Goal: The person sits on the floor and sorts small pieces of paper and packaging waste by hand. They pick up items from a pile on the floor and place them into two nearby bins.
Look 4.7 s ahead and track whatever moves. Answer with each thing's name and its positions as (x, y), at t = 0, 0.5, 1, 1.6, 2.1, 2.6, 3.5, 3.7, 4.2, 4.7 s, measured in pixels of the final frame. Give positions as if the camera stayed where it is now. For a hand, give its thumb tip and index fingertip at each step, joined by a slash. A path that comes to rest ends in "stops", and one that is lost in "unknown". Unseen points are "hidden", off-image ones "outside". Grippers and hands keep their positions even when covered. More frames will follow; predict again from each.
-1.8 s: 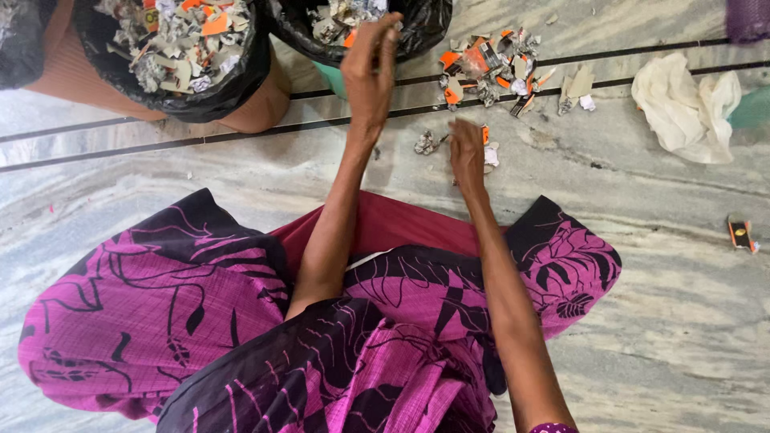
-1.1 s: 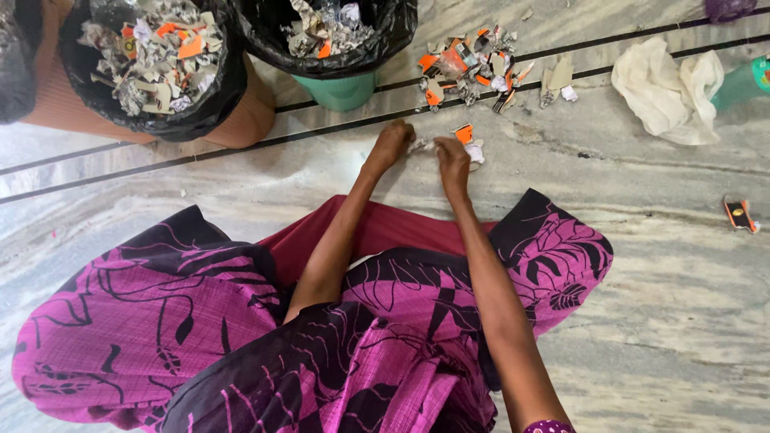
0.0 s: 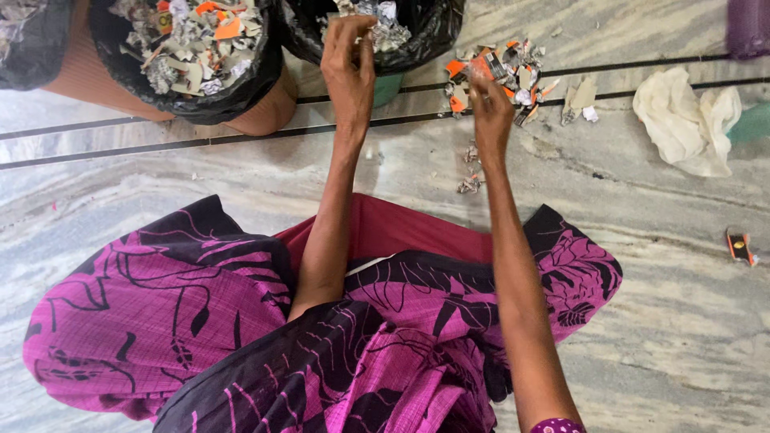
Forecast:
orange card piece: (490, 144) (494, 145) (491, 155) (485, 158) (483, 165) (483, 165) (502, 162) (511, 154) (496, 104) (432, 74)
crumpled white paper: (490, 164) (490, 164) (490, 164) (490, 164) (496, 132) (371, 10) (371, 10) (371, 10) (371, 10) hidden
small crumpled newspaper scrap: (470, 183) (470, 183) (470, 183) (470, 183) (470, 183) (470, 183) (474, 188) (470, 186) (468, 91) (374, 33)
left hand: (367, 38)/(372, 22) (482, 160)/(483, 146) (450, 157)/(458, 151) (398, 42)/(405, 22) (385, 43)/(391, 22) (369, 39)/(371, 8) (477, 186)/(479, 172) (476, 181)/(477, 173) (477, 93)/(473, 86) (375, 37)/(370, 25)
right hand: (473, 91)/(476, 79) (492, 161)/(496, 144) (482, 165)/(492, 146) (476, 166)/(492, 150) (499, 128)/(502, 127) (434, 60)/(442, 37) (494, 163)/(499, 147) (507, 154)/(512, 144) (498, 117)/(503, 108) (442, 100)/(453, 74)

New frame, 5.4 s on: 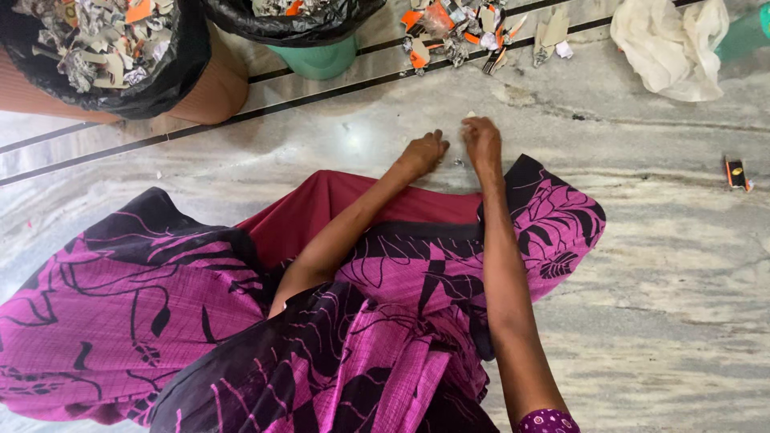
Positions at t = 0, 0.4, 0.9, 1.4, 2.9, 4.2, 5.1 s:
left hand: (438, 155)/(440, 148) (396, 109)/(398, 105) (399, 71)/(404, 64) (295, 10)/outside (400, 133)/(402, 132) (401, 136)/(400, 128) outside
right hand: (463, 132)/(464, 121) (464, 124)/(461, 122) (436, 137)/(430, 125) (432, 140)/(429, 139) (446, 109)/(448, 103) (438, 148)/(433, 140) outside

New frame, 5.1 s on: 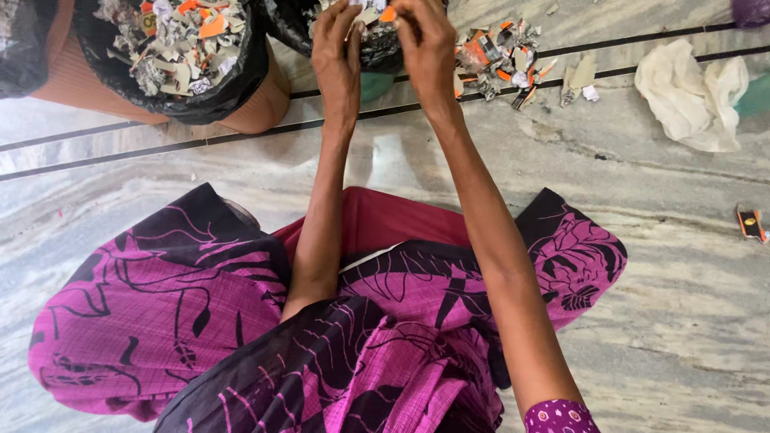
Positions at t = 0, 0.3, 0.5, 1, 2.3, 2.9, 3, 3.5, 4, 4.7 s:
clear plastic piece: hidden hidden hidden (458, 117) (472, 116) (326, 21) (324, 21) (321, 24) stops
crumpled newspaper wad: hidden hidden hidden (487, 121) (505, 142) (407, 23) (403, 27) (364, 24) hidden hidden
orange and black matchbox piece: hidden (443, 55) (443, 55) (449, 90) (463, 109) stops
small orange and grey scrap: hidden hidden (446, 90) (448, 130) (470, 152) stops
left hand: (357, 23)/(355, 3) (349, 22)/(346, 7) (361, 23)/(361, 7) (410, 44)/(415, 34) (459, 134)/(470, 114) (344, 35)/(338, 19) (344, 34)/(339, 19) (341, 35)/(339, 14) (430, 67)/(440, 52) (445, 158)/(461, 137)
right hand: (393, 22)/(398, 3) (456, 57)/(453, 39) (467, 96)/(453, 62) (458, 138)/(445, 120) (503, 148)/(511, 137) (416, 44)/(424, 22) (411, 43)/(418, 21) (392, 35)/(395, 4) (484, 152)/(486, 139) (466, 173)/(470, 155)

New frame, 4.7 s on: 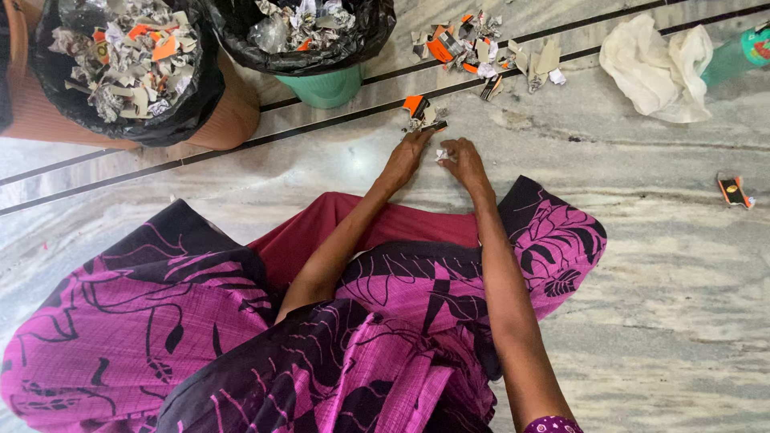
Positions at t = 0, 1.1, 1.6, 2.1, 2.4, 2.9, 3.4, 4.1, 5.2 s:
orange and black matchbox piece: (416, 106) (416, 106) (416, 106) (416, 106) (416, 106) (416, 106) (416, 106) hidden (433, 97)
grey cardboard strip: hidden hidden hidden hidden hidden (435, 113) (444, 128) (346, 15) hidden
left hand: (417, 151)/(430, 129) (430, 156)/(437, 147) (416, 88)/(415, 74) (290, 45)/(290, 23) (312, 38)/(310, 25) (420, 144)/(424, 130) (417, 116)/(414, 107) (290, 42)/(267, 8) (418, 121)/(423, 98)
right hand: (440, 163)/(442, 145) (458, 155)/(457, 145) (442, 99)/(444, 91) (335, 44)/(326, 23) (442, 87)/(437, 71) (440, 144)/(439, 126) (452, 131)/(451, 127) (364, 26)/(360, 8) (427, 123)/(433, 90)

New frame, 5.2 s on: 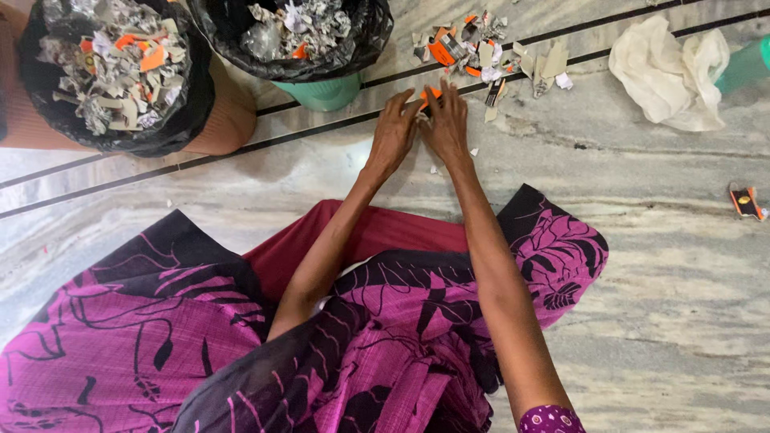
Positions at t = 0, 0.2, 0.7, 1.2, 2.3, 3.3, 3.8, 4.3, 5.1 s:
orange and black matchbox piece: (430, 97) (421, 112) (408, 124) (361, 49) hidden hidden hidden hidden hidden
left hand: (414, 123)/(420, 100) (395, 122)/(396, 101) (403, 140)/(405, 118) (343, 72)/(345, 45) (398, 147)/(404, 129) (404, 124)/(408, 111) (309, 58)/(306, 35) (296, 55)/(295, 39) (372, 134)/(374, 123)
right hand: (423, 124)/(430, 91) (416, 130)/(413, 114) (432, 128)/(423, 118) (458, 131)/(456, 125) (461, 142)/(459, 130) (439, 126)/(441, 114) (326, 58)/(332, 10) (358, 67)/(341, 27) (463, 146)/(460, 138)

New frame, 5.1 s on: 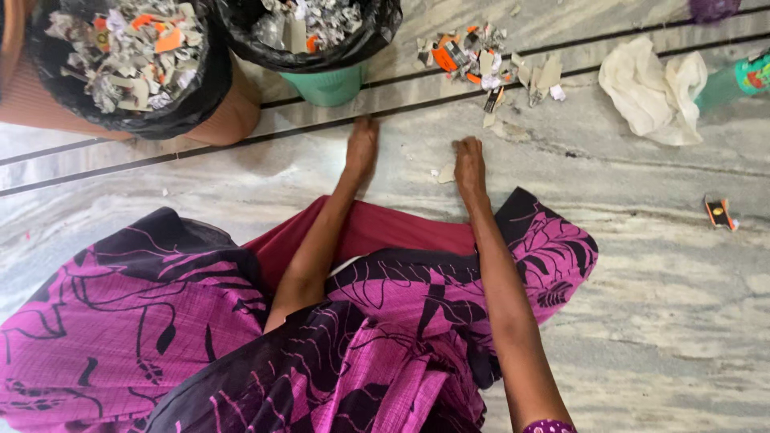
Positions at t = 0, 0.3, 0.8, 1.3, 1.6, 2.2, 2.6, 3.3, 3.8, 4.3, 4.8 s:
rounded beige cardboard scrap: (446, 174) (446, 174) (446, 174) (446, 174) (446, 169) (443, 155) (356, 36) hidden hidden hidden hidden
left hand: (371, 137)/(374, 126) (397, 127)/(400, 124) (328, 42)/(329, 18) (412, 87)/(414, 73) (432, 170)/(435, 165) (415, 124)/(423, 118) (300, 42)/(299, 25) (388, 76)/(389, 64) (402, 152)/(404, 148) (403, 147)/(402, 144) (307, 29)/(300, 14)
right hand: (458, 151)/(455, 144) (477, 148)/(474, 138) (458, 162)/(461, 148) (454, 162)/(451, 156) (443, 178)/(444, 159) (449, 153)/(449, 153) (374, 50)/(376, 40) (444, 161)/(444, 150) (447, 175)/(446, 164) (438, 154)/(435, 150) (342, 38)/(333, 21)

